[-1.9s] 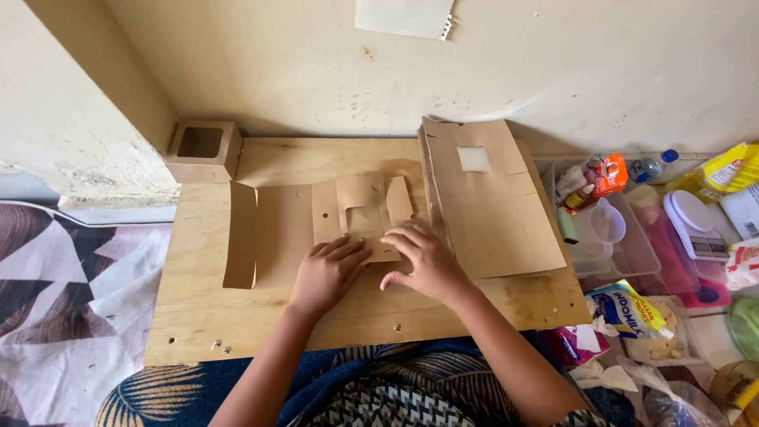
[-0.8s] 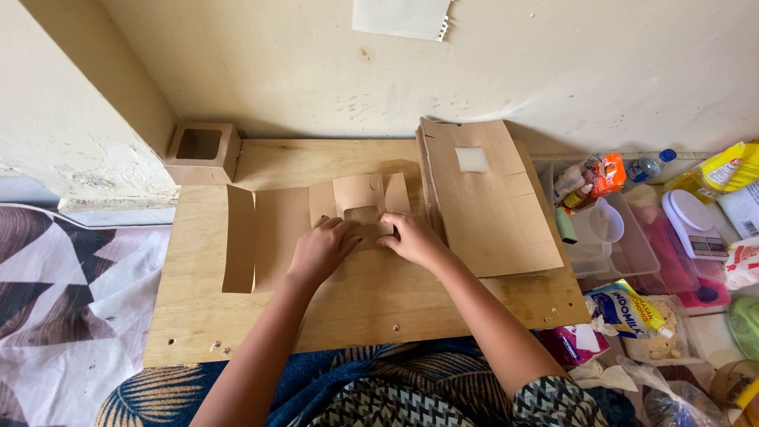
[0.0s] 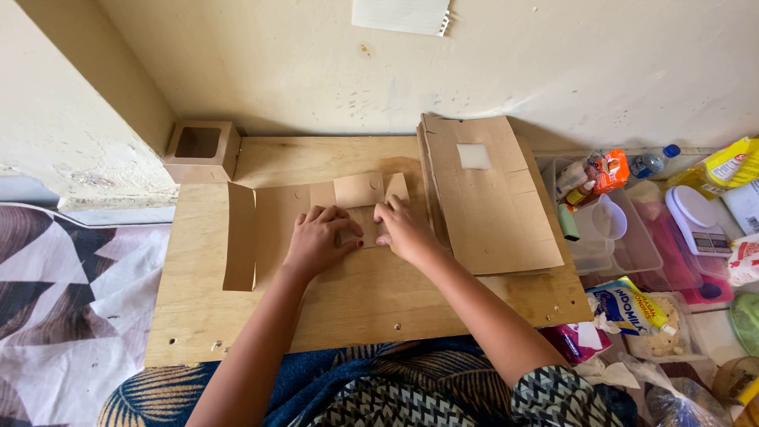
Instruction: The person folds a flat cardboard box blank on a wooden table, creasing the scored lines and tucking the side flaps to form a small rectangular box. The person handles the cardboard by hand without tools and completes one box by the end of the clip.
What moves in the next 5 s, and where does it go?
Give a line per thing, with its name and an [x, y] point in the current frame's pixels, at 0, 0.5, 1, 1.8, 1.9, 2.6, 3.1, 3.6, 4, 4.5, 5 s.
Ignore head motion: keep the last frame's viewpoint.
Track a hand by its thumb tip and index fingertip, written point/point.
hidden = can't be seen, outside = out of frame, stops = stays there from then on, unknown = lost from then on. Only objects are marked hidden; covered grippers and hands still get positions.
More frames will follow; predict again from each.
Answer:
left hand: [357, 245]/[355, 235] [356, 238]/[355, 233] [355, 240]/[352, 234] [352, 241]/[349, 234] [352, 241]/[349, 233] [347, 237]/[347, 227] [344, 241]/[343, 226] stops
right hand: [379, 243]/[379, 223] [391, 248]/[392, 236] [378, 251]/[383, 239] [365, 251]/[369, 232] [364, 252]/[369, 232] [363, 257]/[364, 242] [356, 258]/[357, 239] [348, 259]/[354, 233] [344, 260]/[354, 230] [348, 260]/[355, 227] [374, 251]/[373, 216]

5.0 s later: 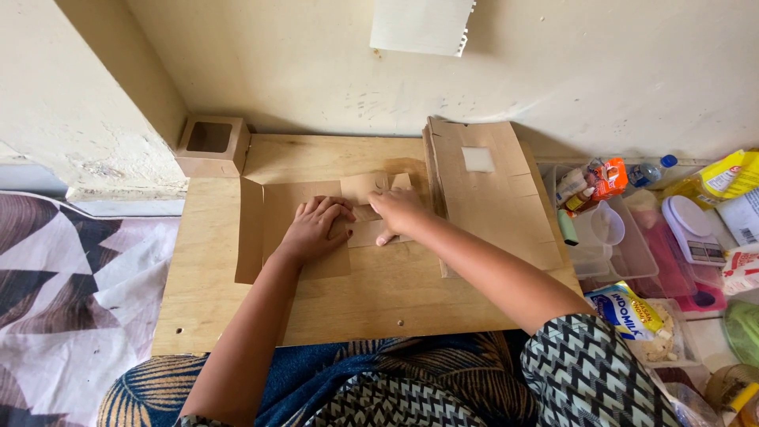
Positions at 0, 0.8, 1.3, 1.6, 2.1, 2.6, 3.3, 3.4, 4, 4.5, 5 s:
brown cardboard box blank with window: [323, 218] [322, 219] [324, 218] [326, 213] [326, 215] [323, 216] [326, 223] [330, 222] [339, 205] [354, 224] [355, 220]
left hand: [352, 235]/[347, 221] [352, 232]/[349, 223] [367, 239]/[364, 227] [354, 225]/[359, 232] [357, 230]/[353, 238] [355, 230]/[353, 238] [265, 248]/[258, 214] [274, 244]/[273, 216] [272, 236]/[265, 208] [294, 232]/[285, 208] [357, 247]/[363, 222]
right hand: [379, 248]/[379, 213] [375, 259]/[380, 243] [373, 230]/[373, 226] [369, 232]/[368, 224] [382, 228]/[379, 228] [393, 221]/[392, 223] [405, 214]/[401, 218] [399, 219]/[390, 214] [393, 214]/[374, 201] [378, 269]/[368, 248] [368, 258]/[372, 252]

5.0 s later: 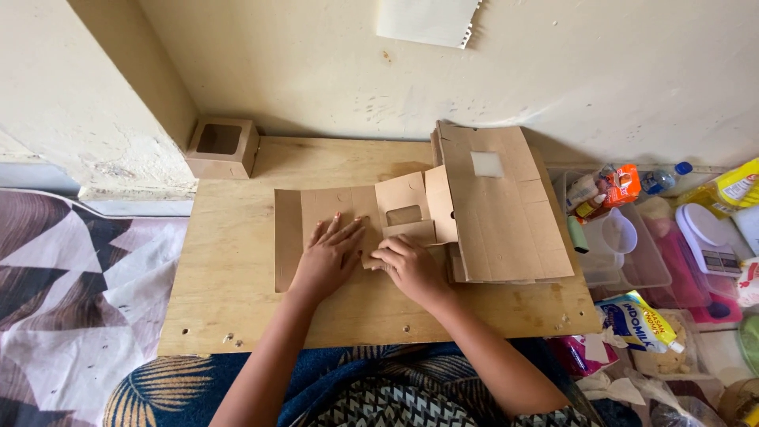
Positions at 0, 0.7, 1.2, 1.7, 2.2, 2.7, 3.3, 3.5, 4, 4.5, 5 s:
left hand: [361, 255]/[367, 229] [351, 250]/[359, 225] [352, 249]/[361, 239] [356, 250]/[363, 240] [354, 254]/[360, 245] stops
right hand: [371, 266]/[376, 260] [370, 243]/[376, 231] [371, 245]/[379, 236] [375, 258]/[378, 246] [365, 259]/[365, 246] [362, 256]/[370, 242] [376, 259]/[382, 229] [381, 257]/[384, 227] [378, 260]/[386, 224] [373, 263]/[378, 222] [362, 259]/[371, 225]

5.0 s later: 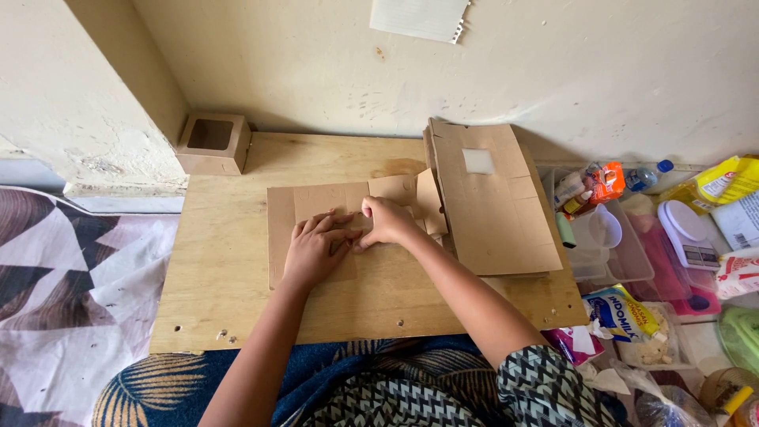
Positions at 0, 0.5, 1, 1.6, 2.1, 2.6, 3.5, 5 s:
brown cardboard box blank with window: [353, 221] [354, 219] [354, 219] [347, 210] [374, 211] [372, 211] [371, 208] [367, 206]
left hand: [348, 246]/[355, 239] [322, 223]/[337, 209] [300, 230]/[264, 195] [272, 224]/[265, 198] [323, 221]/[308, 198] [351, 251]/[352, 238] [341, 245]/[342, 233] [338, 238]/[337, 230]
right hand: [358, 253]/[367, 219] [360, 246]/[369, 227] [356, 244]/[367, 232] [383, 220]/[368, 211] [366, 276]/[363, 234] [372, 258]/[364, 244] [361, 238]/[361, 228] [359, 247]/[360, 234]

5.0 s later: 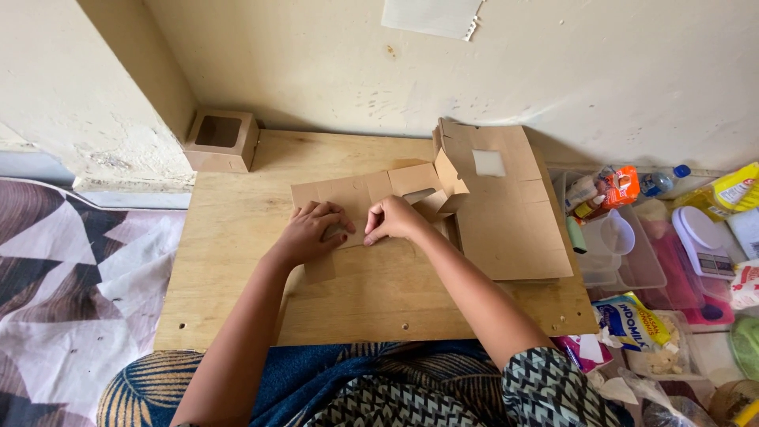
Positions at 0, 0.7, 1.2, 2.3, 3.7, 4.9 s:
right hand: [365, 247]/[366, 234] [347, 251]/[359, 227] [353, 250]/[364, 219] [377, 242]/[368, 241] [387, 248]/[382, 248] [346, 255]/[341, 261]

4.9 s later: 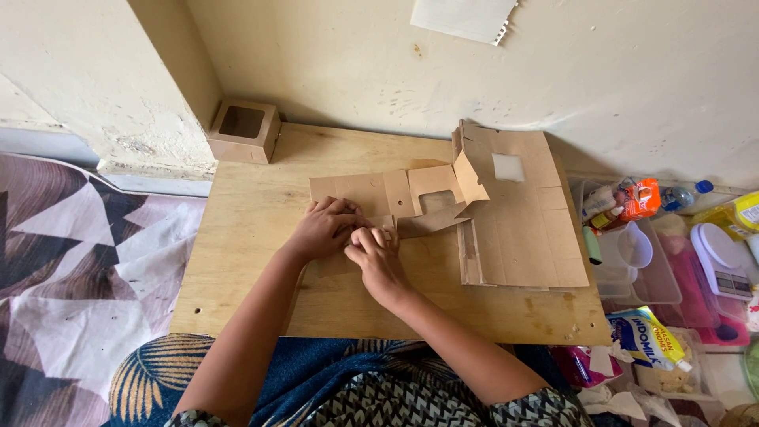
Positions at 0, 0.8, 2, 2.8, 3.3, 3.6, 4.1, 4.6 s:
left hand: [351, 231]/[362, 225] [329, 221]/[316, 199] [321, 236]/[332, 216] [330, 235]/[326, 219] stops
right hand: [360, 253]/[355, 259] [364, 253]/[348, 228] [340, 233]/[349, 224] [346, 243]/[351, 225] [336, 246]/[348, 228] [333, 245]/[350, 229] [343, 245]/[350, 224] [348, 247]/[357, 218]

